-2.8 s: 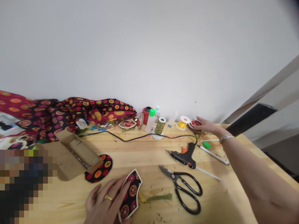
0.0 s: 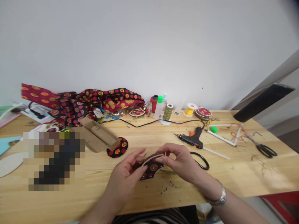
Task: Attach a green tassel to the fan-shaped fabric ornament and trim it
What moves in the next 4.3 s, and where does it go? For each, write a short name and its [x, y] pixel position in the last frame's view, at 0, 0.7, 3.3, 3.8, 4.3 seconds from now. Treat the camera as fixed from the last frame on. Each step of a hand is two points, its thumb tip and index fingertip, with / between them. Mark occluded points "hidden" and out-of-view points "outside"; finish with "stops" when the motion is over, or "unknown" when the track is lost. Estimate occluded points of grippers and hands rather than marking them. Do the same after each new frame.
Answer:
black fan-shaped fabric ornament with green tassel: [150, 168] [154, 163] hidden hidden [219, 114]
round red fabric ornament with white trim: [204, 112] [204, 112] [204, 112] [201, 107] [242, 74]
left hand: [147, 164]/[145, 149] [148, 167]/[151, 166] [146, 171]/[149, 161] unknown
right hand: [156, 159]/[155, 156] [164, 150]/[166, 152] unknown

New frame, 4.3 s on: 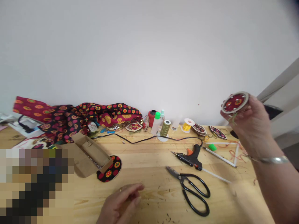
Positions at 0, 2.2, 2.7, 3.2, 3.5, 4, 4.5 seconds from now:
round red fabric ornament with white trim: [235, 103] [194, 128] [195, 134] stops
olive green thread spool: [165, 129] [165, 129] [165, 130] [187, 110] [155, 164] [147, 159] [157, 146]
right hand: [245, 98]/[231, 98] [194, 125]/[194, 129] [162, 128]/[167, 122] [182, 111]/[185, 107] [153, 152]/[156, 152] [155, 141]/[157, 151] [164, 138]/[164, 138]

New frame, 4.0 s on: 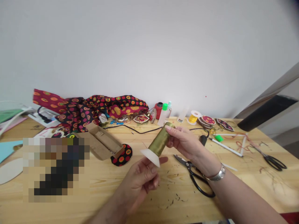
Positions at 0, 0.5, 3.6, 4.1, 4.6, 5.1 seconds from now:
olive green thread spool: [158, 144] [167, 133] [168, 130] stops
black hot glue gun: [203, 140] [203, 140] [203, 140] [203, 140] [203, 140] [198, 148]
left hand: [160, 165]/[162, 157] [139, 161]/[136, 174] unknown
right hand: [166, 127]/[167, 137] [174, 125]/[173, 125] [153, 173]/[150, 145] [205, 79]/[206, 63] unknown

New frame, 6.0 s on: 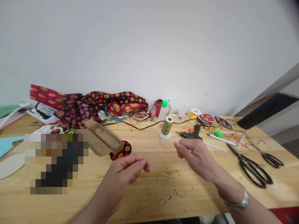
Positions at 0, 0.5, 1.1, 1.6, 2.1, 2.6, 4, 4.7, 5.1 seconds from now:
open cardboard box: [103, 139] [103, 139] [103, 139] [101, 138] [111, 129] [113, 127] [113, 127] [113, 127] [109, 127]
round black patterned fabric disc: [121, 151] [121, 151] [121, 151] [121, 151] [121, 151] [121, 151] [121, 151] [121, 151] [129, 137]
left hand: [146, 159]/[149, 168] [154, 164]/[153, 177] [140, 181]/[136, 194] [110, 158]/[102, 149] [126, 140]/[121, 134] [162, 164]/[164, 172] [139, 158]/[136, 169] [120, 141]/[118, 130] [118, 132]/[119, 132]
right hand: [176, 143]/[180, 155] [159, 158]/[161, 163] [238, 130]/[241, 141] [190, 161]/[193, 169] [176, 167]/[178, 175] [165, 164]/[165, 172] [185, 154]/[186, 162] [156, 153]/[150, 147] [128, 143]/[133, 128]

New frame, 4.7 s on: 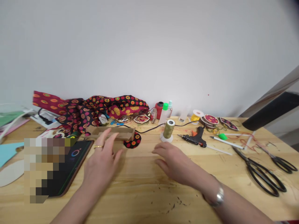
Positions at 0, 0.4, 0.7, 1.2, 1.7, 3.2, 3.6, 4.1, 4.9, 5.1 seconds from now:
round black patterned fabric disc: [133, 140] [130, 141] [133, 146] [152, 177] [157, 172] [160, 169] [162, 173] [160, 174] stops
left hand: [121, 146]/[118, 135] [119, 136]/[120, 136] [122, 134]/[122, 134] [142, 161]/[141, 153] [153, 164]/[156, 163] [148, 170]/[161, 168] [161, 172]/[164, 165] [161, 170]/[162, 166] [159, 168]/[160, 163] [159, 168]/[160, 163]
right hand: [158, 159]/[152, 152] [129, 148]/[134, 132] [134, 152]/[138, 134] [155, 188]/[156, 157] [160, 171]/[161, 161] [189, 168]/[183, 163] [167, 173]/[167, 163] [178, 162]/[178, 168] [181, 160]/[180, 165] [171, 166]/[169, 165]

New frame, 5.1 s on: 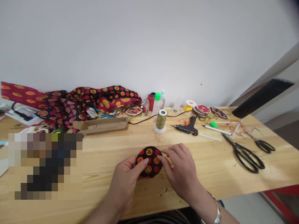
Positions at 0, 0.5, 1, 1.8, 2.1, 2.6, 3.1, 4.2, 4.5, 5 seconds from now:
round black patterned fabric disc: [149, 162] [148, 161] [142, 156] [151, 165] [155, 155] [154, 154] [134, 178] [142, 173] [141, 174] [141, 175]
red fan-shaped ornament with gold bells: [135, 111] [135, 111] [135, 111] [135, 111] [135, 111] [135, 111] [135, 111] [131, 109] [133, 107] [132, 104]
left hand: [151, 158]/[152, 153] [148, 158]/[149, 153] [142, 152]/[143, 148] [151, 160]/[153, 156] [152, 163]/[152, 162] [145, 157]/[147, 157] [130, 115]/[133, 114] [143, 112]/[142, 108] [133, 103]/[133, 103] [128, 99]/[130, 100]
right hand: [162, 154]/[161, 154] [174, 146]/[174, 153] [170, 155]/[168, 161] [157, 157]/[157, 161] [162, 150]/[161, 154] [158, 149]/[161, 155] [140, 175]/[139, 177] [146, 175]/[144, 176] [147, 173]/[143, 176] [146, 173]/[146, 175]

